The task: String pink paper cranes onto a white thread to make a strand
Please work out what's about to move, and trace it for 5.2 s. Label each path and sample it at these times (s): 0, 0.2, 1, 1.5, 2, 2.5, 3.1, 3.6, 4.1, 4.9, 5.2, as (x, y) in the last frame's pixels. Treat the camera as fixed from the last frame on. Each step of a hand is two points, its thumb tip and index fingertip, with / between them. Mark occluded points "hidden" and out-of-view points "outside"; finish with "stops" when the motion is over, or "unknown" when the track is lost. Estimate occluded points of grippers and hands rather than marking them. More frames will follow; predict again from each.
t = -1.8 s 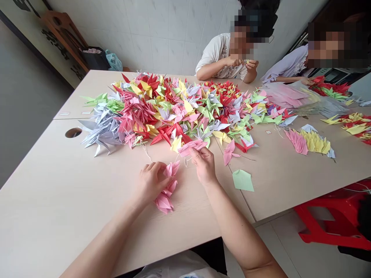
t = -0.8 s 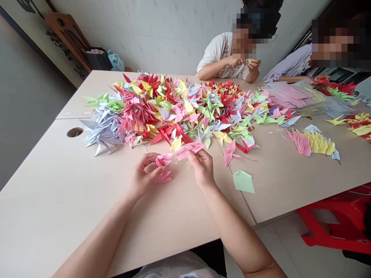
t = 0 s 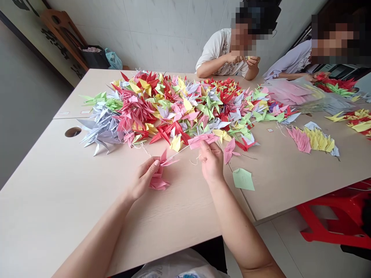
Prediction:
strand of pink paper cranes on white thread: (198, 142) (198, 142) (199, 143) (197, 142) (193, 144) (193, 144) (193, 144) (188, 147) (178, 156) (170, 160) (170, 162)
left hand: (161, 161)/(165, 167) (164, 165)/(166, 166) (168, 169)/(169, 165) (162, 165)/(166, 164) (162, 164)/(163, 171) (167, 169)/(170, 166) stops
right hand: (202, 141)/(202, 148) (203, 141)/(204, 150) (202, 142)/(203, 152) (201, 142)/(202, 152) (196, 144)/(196, 151) (198, 144)/(197, 151) (198, 144)/(197, 150) (191, 149)/(194, 158) (184, 151)/(187, 159) (173, 160)/(182, 169) (173, 160)/(182, 172)

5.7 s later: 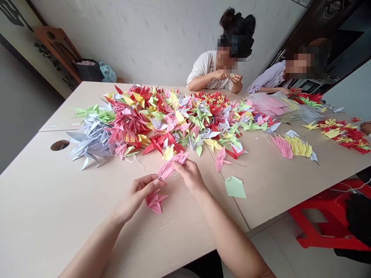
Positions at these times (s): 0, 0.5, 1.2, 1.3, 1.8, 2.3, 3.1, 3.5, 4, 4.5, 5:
strand of pink paper cranes on white thread: (169, 168) (181, 160) (164, 176) (161, 180) (162, 188) (162, 189) (178, 165) (189, 158) (197, 156) (199, 152) (201, 153)
left hand: (162, 180)/(165, 182) (162, 180)/(165, 182) (158, 180)/(160, 175) (159, 181)/(161, 178) (164, 186)/(162, 188) (165, 190)/(162, 193) (157, 189)/(157, 173) (160, 197)/(157, 187) (158, 180)/(148, 186) (154, 178)/(155, 170) (157, 184)/(156, 185)
right hand: (172, 164)/(171, 168) (184, 155)/(185, 162) (166, 171)/(168, 176) (163, 174)/(163, 179) (166, 170)/(175, 182) (174, 164)/(176, 182) (182, 157)/(186, 167) (195, 150)/(199, 161) (205, 148)/(208, 160) (207, 146)/(210, 159) (209, 145)/(213, 159)

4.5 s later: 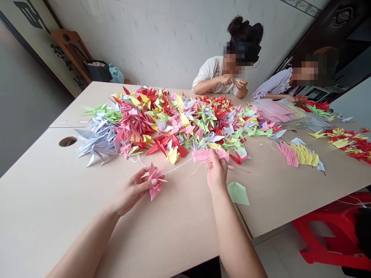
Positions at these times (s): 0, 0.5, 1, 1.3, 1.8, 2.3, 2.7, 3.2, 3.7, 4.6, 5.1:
strand of pink paper cranes on white thread: (203, 156) (205, 157) (205, 157) (205, 156) (169, 179) (166, 182) (180, 171) (187, 165) (169, 176) (188, 161) (194, 157)
left hand: (157, 180)/(158, 171) (160, 186)/(158, 187) (154, 177)/(156, 177) (154, 176)/(157, 177) (156, 183)/(158, 180) (157, 183)/(161, 188) (158, 190)/(158, 197) (143, 199)/(138, 205) (164, 186)/(165, 190) (142, 198)/(151, 180) (152, 185)/(151, 187)
right hand: (212, 150)/(214, 164) (214, 150)/(216, 164) (215, 150)/(218, 165) (214, 149)/(217, 165) (181, 165)/(189, 178) (171, 173)/(174, 182) (184, 163)/(186, 172) (192, 158)/(192, 166) (170, 171)/(171, 181) (189, 156)/(196, 166) (196, 153)/(202, 164)

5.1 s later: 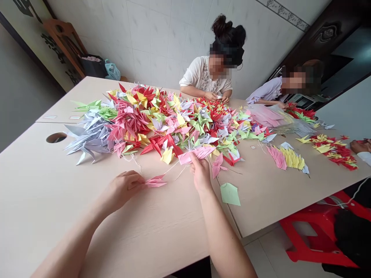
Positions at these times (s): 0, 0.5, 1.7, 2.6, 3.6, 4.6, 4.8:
strand of pink paper cranes on white thread: (189, 157) (197, 155) (196, 156) (189, 157) (179, 188) (180, 185) (179, 184)
left hand: (146, 183)/(144, 186) (136, 169)/(129, 174) (134, 171)/(130, 168) (134, 180)/(126, 187) (155, 234)/(155, 236) (155, 232)/(157, 240) (159, 228)/(156, 230)
right hand: (191, 152)/(197, 164) (199, 151)/(205, 165) unknown

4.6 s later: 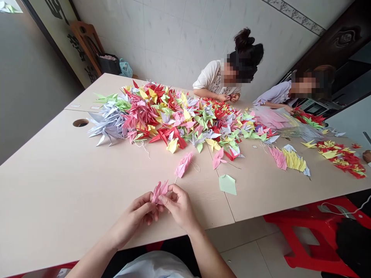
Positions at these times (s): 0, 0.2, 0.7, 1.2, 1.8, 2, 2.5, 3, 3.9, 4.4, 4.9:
strand of pink paper cranes on white thread: (182, 168) (181, 167) (181, 166) (181, 167) (181, 167) (182, 167) (183, 167) (182, 167) (171, 178) (155, 187) (163, 185)
left hand: (159, 201)/(160, 209) (163, 198)/(160, 201) (155, 191)/(156, 193) (155, 190)/(155, 192) (154, 191)/(156, 192) (151, 188)/(158, 190) (145, 190)/(146, 194) (138, 192)/(138, 191) (136, 192)/(136, 185) (145, 192)/(147, 187) (147, 197)/(149, 176)
right hand: (159, 196)/(161, 197) (163, 192)/(162, 195) (162, 194)/(161, 193) (158, 190)/(157, 191) (159, 189)/(159, 194) (163, 186)/(162, 192) (158, 193)/(157, 187) (186, 171)/(180, 168) (172, 185)/(170, 175) (162, 193)/(160, 179) (192, 191)/(190, 186)

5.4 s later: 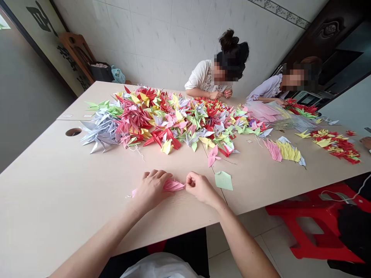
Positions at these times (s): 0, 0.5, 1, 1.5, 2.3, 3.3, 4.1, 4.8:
strand of pink paper cranes on white thread: (168, 185) (164, 180) (164, 179) (164, 181) (156, 185) (162, 179) (159, 175) (139, 159)
left hand: (170, 190)/(172, 178) (169, 185)/(165, 178) (168, 184)/(165, 176) (168, 186)/(165, 178) (146, 189)/(140, 166) (164, 183)/(164, 175) (157, 153)/(162, 155) (133, 147)/(135, 144)
right hand: (187, 186)/(188, 187) (206, 165)/(208, 165) (180, 183)/(179, 181) (203, 163)/(204, 169) (190, 178)/(184, 171) (184, 168)/(183, 168) (165, 143)/(165, 143) (152, 168)/(150, 160)

